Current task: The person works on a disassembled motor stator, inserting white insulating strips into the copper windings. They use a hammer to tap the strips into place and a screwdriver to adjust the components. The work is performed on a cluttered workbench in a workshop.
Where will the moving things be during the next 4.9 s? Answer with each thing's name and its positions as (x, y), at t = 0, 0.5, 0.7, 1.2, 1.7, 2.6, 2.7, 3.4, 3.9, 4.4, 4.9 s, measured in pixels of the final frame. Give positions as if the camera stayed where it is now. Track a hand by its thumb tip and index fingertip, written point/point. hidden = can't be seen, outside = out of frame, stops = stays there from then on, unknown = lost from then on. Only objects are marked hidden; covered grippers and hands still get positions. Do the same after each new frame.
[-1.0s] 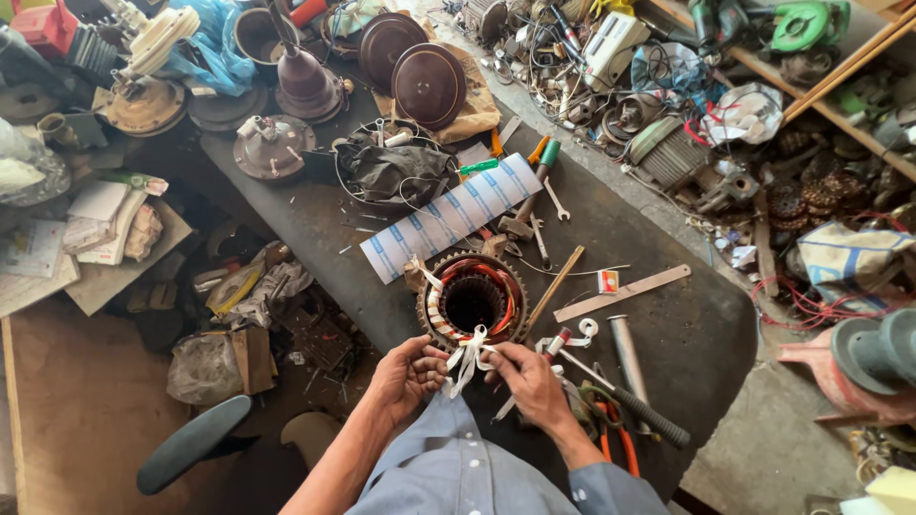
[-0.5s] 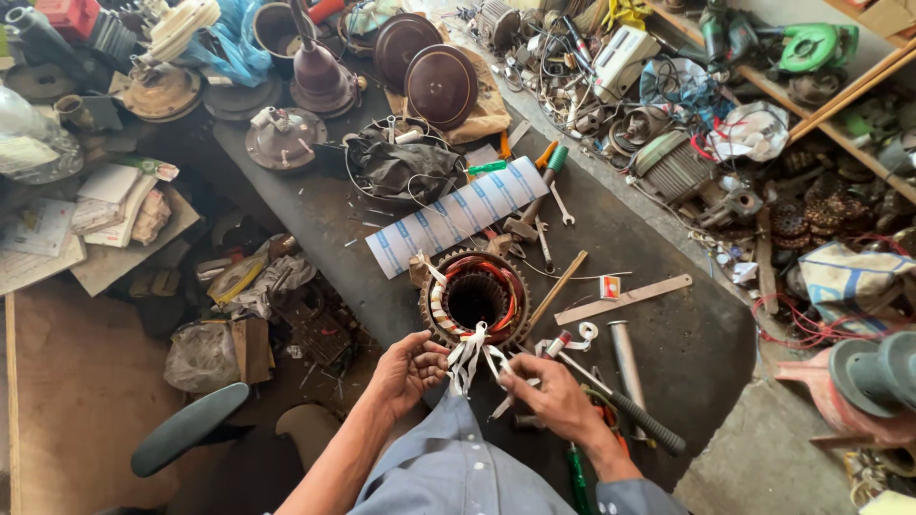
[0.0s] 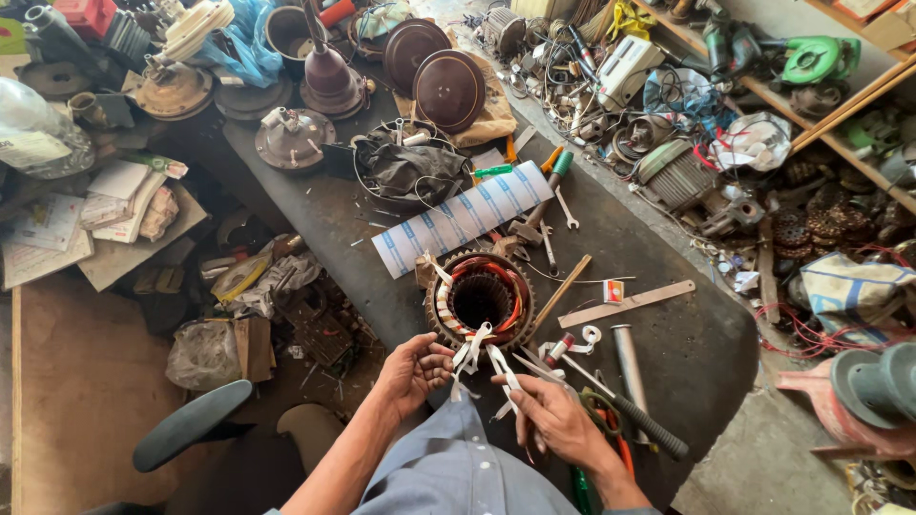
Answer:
white cloth binding tape: (481, 360) (524, 387) (547, 401) (512, 420) (470, 380) (479, 388) (479, 403) (475, 393) (451, 369) stops
left hand: (430, 334)/(446, 352) (430, 334)/(444, 352) (433, 334)/(448, 352) (431, 317)/(452, 329) (437, 321)/(446, 322) (422, 315)/(442, 322) (421, 317)/(443, 323) (462, 325)/(472, 294) (465, 324)/(465, 297) (483, 327)/(487, 296) (477, 320)/(485, 300)
right hand: (508, 394)/(490, 393) (585, 474)/(562, 471) (574, 468)/(562, 435) (589, 441)/(582, 470) (491, 366)/(509, 358) (501, 395)/(496, 402) (512, 415)/(509, 422) (516, 390)/(513, 382) (469, 359)/(492, 350) (488, 360)/(494, 356) (484, 364)/(489, 369)

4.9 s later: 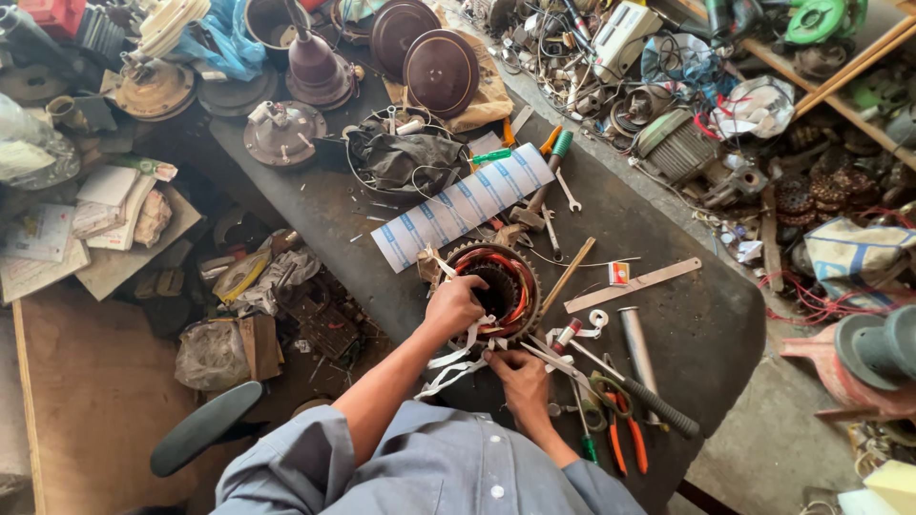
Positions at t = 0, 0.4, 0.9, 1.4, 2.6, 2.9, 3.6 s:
white cloth binding tape: (459, 365) (470, 364) (491, 380) (522, 426) (480, 373) (481, 371) (473, 380)
left hand: (479, 310)/(486, 289) (481, 313)/(487, 288) (483, 320)/(494, 298) (487, 324)/(499, 302) (480, 324)/(485, 291) (474, 330)/(478, 295) (471, 344)/(470, 297)
right hand: (489, 355)/(493, 359) (502, 356)/(498, 357) (536, 402)/(529, 410) (689, 475)/(673, 467) (480, 336)/(490, 302) (488, 341)/(499, 326) (487, 346)/(486, 328)

